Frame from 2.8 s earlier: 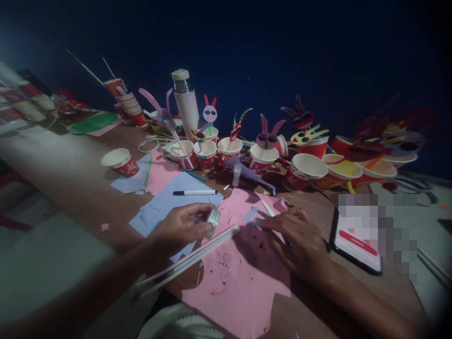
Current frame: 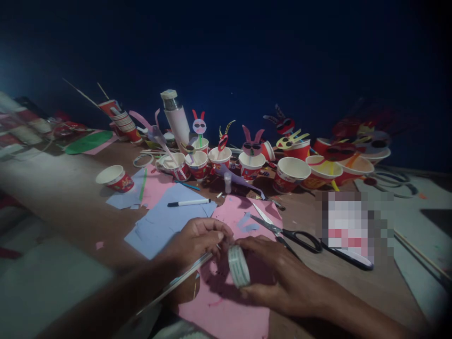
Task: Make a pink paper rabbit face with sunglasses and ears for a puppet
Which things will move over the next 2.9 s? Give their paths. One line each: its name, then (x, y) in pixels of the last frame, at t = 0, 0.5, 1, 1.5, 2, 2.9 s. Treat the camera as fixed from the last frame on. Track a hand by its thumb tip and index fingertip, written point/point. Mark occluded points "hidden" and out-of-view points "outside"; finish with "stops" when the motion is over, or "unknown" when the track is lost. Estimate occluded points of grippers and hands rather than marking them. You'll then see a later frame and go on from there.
roll of tape: (239, 266) (238, 266) (243, 260) (244, 261) (237, 260) (238, 256)
pair of thin white straws: (187, 274) (185, 275) (167, 292) (169, 292) (190, 272) hidden
left hand: (228, 236)/(231, 239) (229, 244)/(233, 234) (225, 247)/(236, 241) (228, 244)/(235, 246) (228, 225)/(225, 228) (233, 232)/(229, 223)
right hand: (244, 293)/(230, 251) (245, 294)/(229, 245) (248, 290)/(231, 253) (247, 291)/(233, 259) (244, 285)/(231, 251) (238, 281)/(230, 256)

